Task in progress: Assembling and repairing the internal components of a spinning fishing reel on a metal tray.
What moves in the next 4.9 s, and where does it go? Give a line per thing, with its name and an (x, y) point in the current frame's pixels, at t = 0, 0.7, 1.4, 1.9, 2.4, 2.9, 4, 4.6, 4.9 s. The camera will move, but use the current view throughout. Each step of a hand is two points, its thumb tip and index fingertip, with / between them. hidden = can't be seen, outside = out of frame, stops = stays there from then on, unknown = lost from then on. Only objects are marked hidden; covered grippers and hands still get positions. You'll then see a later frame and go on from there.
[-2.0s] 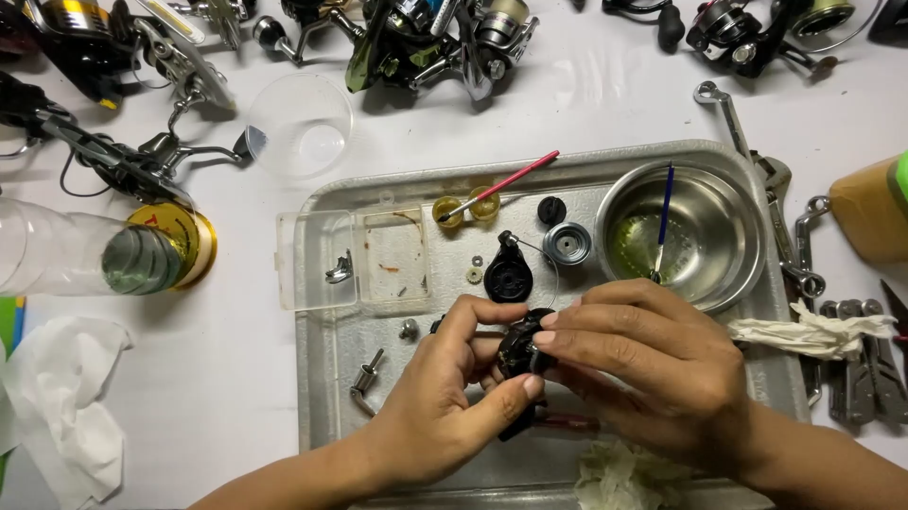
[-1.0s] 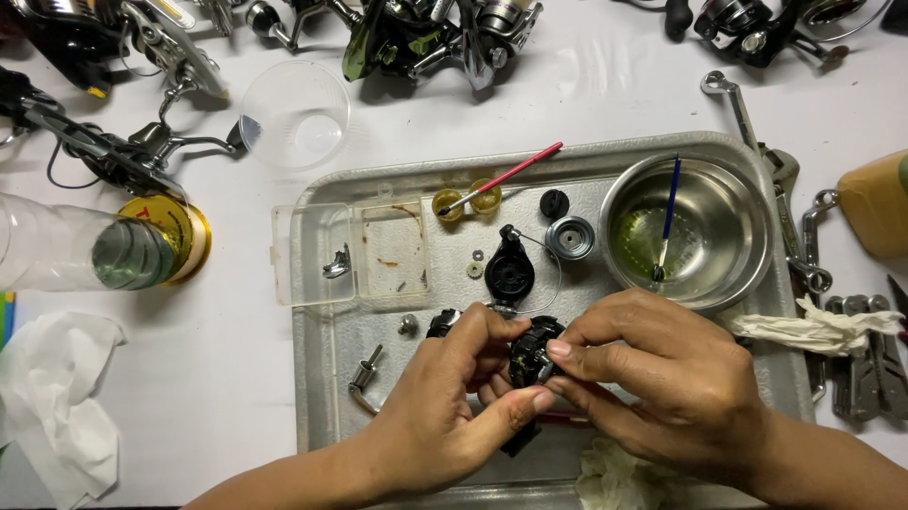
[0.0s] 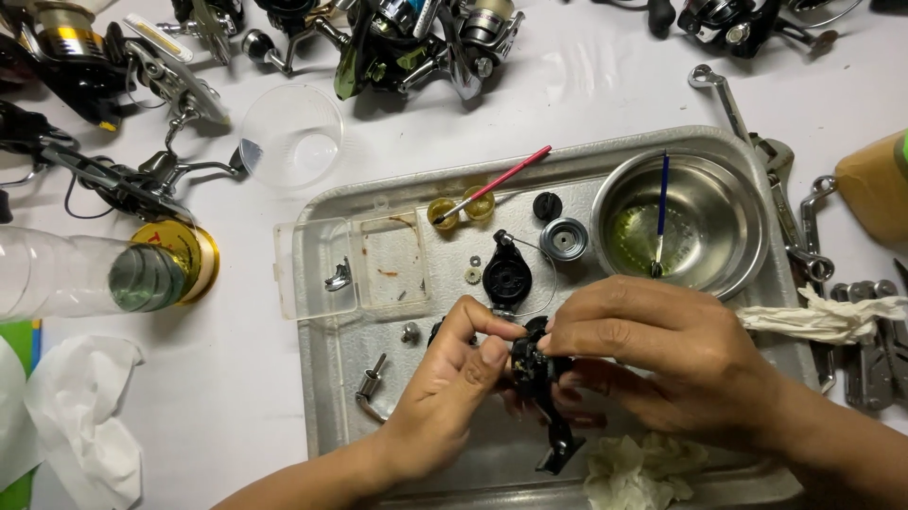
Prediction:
black spinning reel body: (531, 368) (535, 370) (534, 368) (539, 370) (539, 366) (534, 368) (534, 342) (538, 363) (541, 373)
round gray metal drive gear: (548, 362) (554, 359) (555, 360) (562, 367) (561, 358) (556, 354) (542, 354) (549, 372) (552, 384)
left hand: (498, 347)/(519, 340) (532, 392)/(539, 333) (532, 396)/(526, 333) (537, 399)/(532, 338) (538, 388)/(532, 329) (529, 400)/(516, 336) (501, 363)/(491, 319) (521, 371)/(513, 333) (525, 381)/(511, 343)
right hand: (564, 386)/(547, 343) (582, 363)/(564, 348) (577, 381)/(552, 336) (584, 386)/(563, 356) (567, 377)/(559, 349) (578, 365)/(547, 331) (566, 358)/(556, 312) (572, 360)/(564, 336) (585, 367)/(563, 340)

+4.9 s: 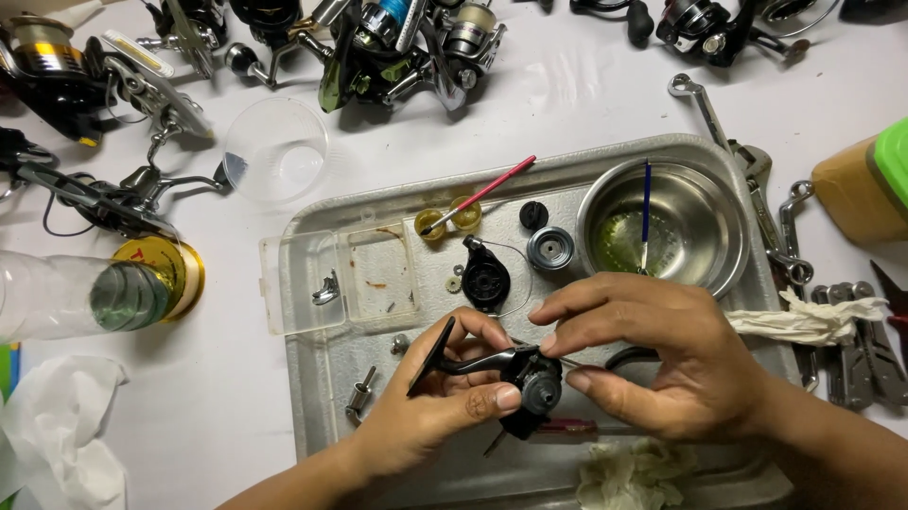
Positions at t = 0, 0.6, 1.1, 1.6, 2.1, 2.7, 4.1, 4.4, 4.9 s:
black spinning reel body: (529, 382) (529, 382) (524, 369) (507, 349) (523, 361) (522, 361) (521, 362) stops
round gray metal drive gear: (541, 392) (542, 389) (534, 374) (520, 359) (540, 367) (543, 364) (540, 364) (540, 369) (541, 373)
left hand: (513, 391)/(499, 353) (521, 397)/(504, 361) (512, 385)/(491, 348) (502, 375)/(478, 331) (512, 395)/(503, 340) (513, 385)/(501, 344) (518, 385)/(497, 354) (521, 397)/(500, 359) (510, 388)/(497, 367)
right hand: (572, 376)/(550, 349) (567, 393)/(549, 379) (612, 332)/(608, 335) (550, 376)/(561, 334) (552, 384)/(553, 360) (552, 375)/(562, 361) (558, 377)/(567, 367) (562, 390)/(573, 371) (558, 386)/(568, 374)

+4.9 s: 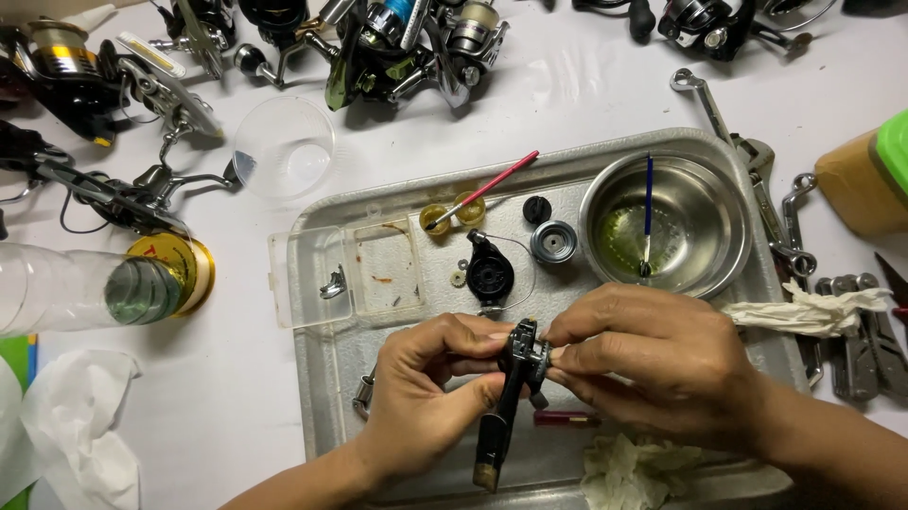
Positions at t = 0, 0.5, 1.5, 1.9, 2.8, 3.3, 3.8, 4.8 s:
black spinning reel body: (519, 360) (520, 371) (522, 358) (523, 357) (528, 360) (520, 353) (508, 358) (498, 344)
round gray metal drive gear: (541, 363) (543, 364) (540, 351) (535, 346) (543, 344) (554, 340) (549, 342) (548, 357)
left hand: (511, 379)/(498, 359) (531, 399)/(528, 332) (525, 383)/(527, 320) (530, 390)/(528, 317) (521, 379)/(536, 320) (515, 364)/(526, 312) (526, 374)/(523, 345) (536, 377)/(527, 365)
right hand: (557, 374)/(568, 363) (560, 363)/(549, 350) (548, 358)/(548, 345) (552, 343)/(547, 340) (555, 365)/(546, 331) (560, 360)/(557, 327) (558, 351)/(554, 332) (552, 367)/(555, 349)

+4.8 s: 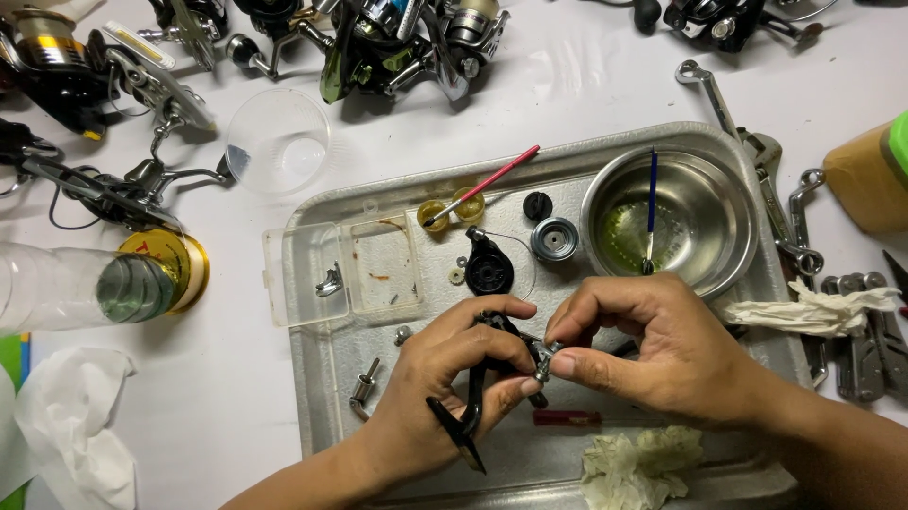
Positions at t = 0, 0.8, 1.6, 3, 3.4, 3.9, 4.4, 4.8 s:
black spinning reel body: (497, 346) (495, 351) (501, 345) (523, 355) (525, 360) (525, 362) (524, 360) (524, 353)
round gray metal drive gear: (548, 358) (546, 365) (580, 304) (553, 350) (549, 357) stops
left hand: (535, 379)/(526, 367) (540, 388)/(528, 380) (530, 385)/(486, 311) (500, 364)/(501, 324) (504, 366)/(505, 328) (517, 375)/(504, 332) (522, 379)/(504, 331) (507, 358)/(513, 325)
right hand: (552, 369)/(555, 350) (552, 373)/(559, 359) (594, 301)/(603, 299) (551, 381)/(571, 352) (540, 388)/(562, 358) (539, 389)/(561, 363) (536, 386)/(561, 361) (537, 383)/(563, 355)

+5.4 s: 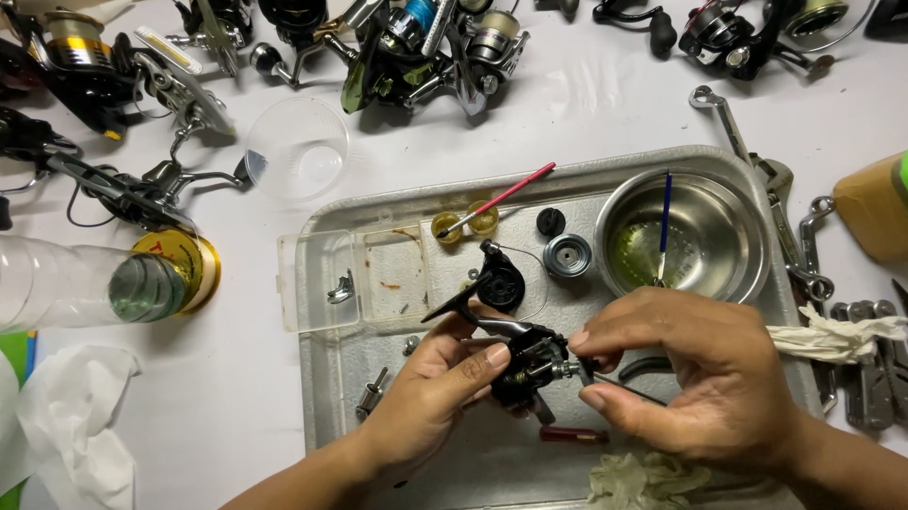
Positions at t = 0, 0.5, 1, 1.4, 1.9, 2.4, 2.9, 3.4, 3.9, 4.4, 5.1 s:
black spinning reel body: (528, 363) (538, 354) (542, 357) (538, 368) (536, 377) stops
round gray metal drive gear: (582, 368) (590, 361) (586, 369) (567, 374) (563, 382) stops
left hand: (505, 350)/(521, 327) (530, 395)/(530, 322) (538, 400)/(523, 338) (541, 413)/(513, 363) (542, 416)/(515, 376) (545, 416)/(511, 388) (546, 422)/(516, 399) (548, 417)/(516, 395) (550, 415)/(518, 399) (541, 418)/(522, 396) (542, 416)/(513, 380)
right hand: (580, 394)/(578, 348) (593, 384)/(595, 346) (580, 395)/(598, 360) (557, 399)/(579, 372) (554, 402)/(578, 380) (560, 410)/(578, 379) (559, 413)/(572, 386) (570, 416)/(578, 387) (579, 419)/(574, 381) (577, 413)/(581, 381) (565, 409)/(573, 374)

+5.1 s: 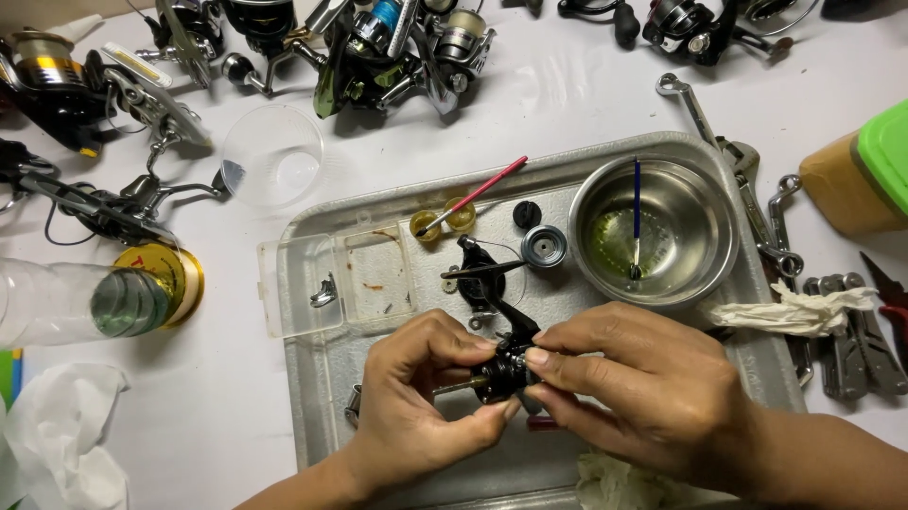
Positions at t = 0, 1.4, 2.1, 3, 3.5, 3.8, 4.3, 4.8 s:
black spinning reel body: (508, 367) (512, 360) (504, 353) stops
left hand: (513, 402)/(483, 368) (517, 394)/(496, 356) (473, 349)/(477, 312) (482, 355)/(490, 307) (483, 349)/(481, 311) (480, 355)/(476, 318) (485, 353)/(484, 321) (479, 339)/(486, 311)
right hand: (531, 392)/(537, 358) (534, 377)/(538, 355) (527, 385)/(530, 349) (517, 389)/(520, 355) (518, 380)/(531, 353) (520, 389)/(539, 367) (517, 387)/(538, 371) (521, 375)/(526, 352)

